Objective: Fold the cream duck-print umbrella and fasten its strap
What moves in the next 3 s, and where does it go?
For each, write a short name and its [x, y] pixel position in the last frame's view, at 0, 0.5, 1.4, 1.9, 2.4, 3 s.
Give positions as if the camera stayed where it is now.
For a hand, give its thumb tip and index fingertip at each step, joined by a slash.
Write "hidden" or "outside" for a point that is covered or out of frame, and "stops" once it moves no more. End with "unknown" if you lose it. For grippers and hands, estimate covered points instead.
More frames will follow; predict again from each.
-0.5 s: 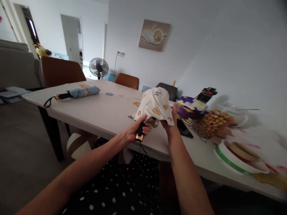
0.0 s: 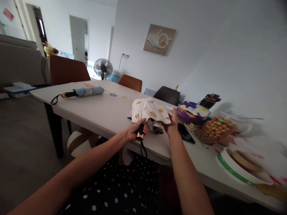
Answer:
cream duck-print umbrella: [150, 115] [147, 115] [146, 116] [142, 115] [145, 115] [145, 115]
left hand: [145, 119]/[144, 124] [148, 120]/[147, 126] [145, 119]/[145, 125] [140, 117]/[143, 121] stops
right hand: [170, 108]/[162, 112] [165, 98]/[166, 98] [158, 94]/[157, 91] [159, 116]/[160, 119] [164, 111]/[164, 113] [165, 108]/[166, 107]

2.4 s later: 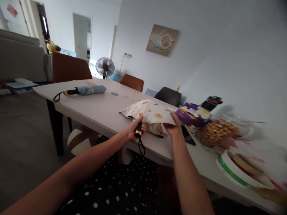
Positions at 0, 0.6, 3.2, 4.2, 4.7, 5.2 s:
cream duck-print umbrella: [147, 115] [147, 115] [151, 119] [144, 115] [144, 114] [140, 115]
right hand: [166, 112]/[166, 113] [167, 108]/[168, 107] [173, 112]/[174, 114] [162, 115]/[162, 115] [151, 96]/[153, 96] [143, 97]/[141, 100]

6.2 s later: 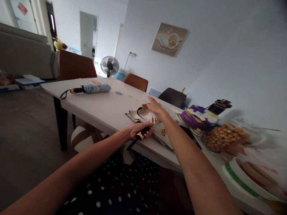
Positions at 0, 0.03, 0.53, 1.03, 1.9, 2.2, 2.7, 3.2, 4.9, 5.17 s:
left hand: [153, 124]/[151, 129] [153, 124]/[151, 129] [152, 124]/[151, 128] [151, 123]/[150, 127] [147, 120]/[145, 123] [147, 120]/[145, 123] [148, 120]/[148, 124] [150, 123]/[149, 125] [149, 121]/[148, 125] [145, 117]/[146, 123]
right hand: [149, 105]/[145, 99] [149, 104]/[146, 98] [143, 109]/[137, 104] [136, 106]/[133, 107] unknown

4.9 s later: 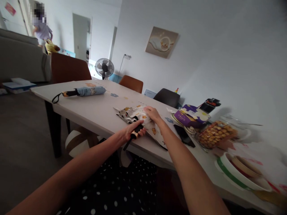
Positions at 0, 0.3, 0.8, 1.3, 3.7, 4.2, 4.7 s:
cream duck-print umbrella: [143, 119] [143, 115] [151, 103] [149, 114] [152, 116] [153, 115] [150, 115]
left hand: [144, 121]/[143, 126] [141, 118]/[141, 123] [140, 109]/[140, 116] [141, 117]/[139, 125] [145, 122]/[145, 125] [146, 122]/[146, 126] [145, 124]/[146, 128]
right hand: [145, 108]/[144, 109] [162, 108]/[160, 108] [168, 115]/[160, 115] [166, 115]/[162, 118] [174, 114]/[166, 118] [165, 118]/[162, 116] [154, 98]/[155, 98]

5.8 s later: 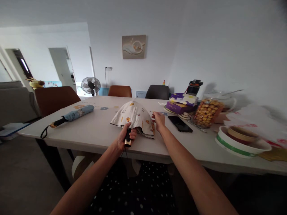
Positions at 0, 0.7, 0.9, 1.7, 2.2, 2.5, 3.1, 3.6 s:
cream duck-print umbrella: [133, 118] [132, 119] [134, 118] [136, 118] [136, 118] [136, 120] [135, 119] [142, 122]
left hand: [131, 123]/[131, 128] [130, 124]/[131, 128] [130, 123]/[131, 127] [131, 124]/[135, 127] [132, 124]/[140, 128] [133, 125]/[139, 128] [135, 125]/[138, 129] [134, 130]/[136, 137]
right hand: [153, 112]/[153, 113] [145, 119]/[149, 121] [151, 113]/[151, 114] [153, 105]/[153, 107] [139, 99]/[140, 99] [138, 99]/[139, 96] [138, 101]/[139, 96] [156, 97]/[153, 100]

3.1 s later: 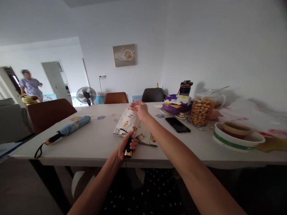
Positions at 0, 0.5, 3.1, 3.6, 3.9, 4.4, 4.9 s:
cream duck-print umbrella: [132, 126] [140, 129] hidden [127, 130] [126, 126] [124, 120] [122, 116]
left hand: [133, 132]/[136, 136] [133, 138]/[135, 145] unknown
right hand: [134, 107]/[134, 102] [151, 102]/[148, 105] unknown

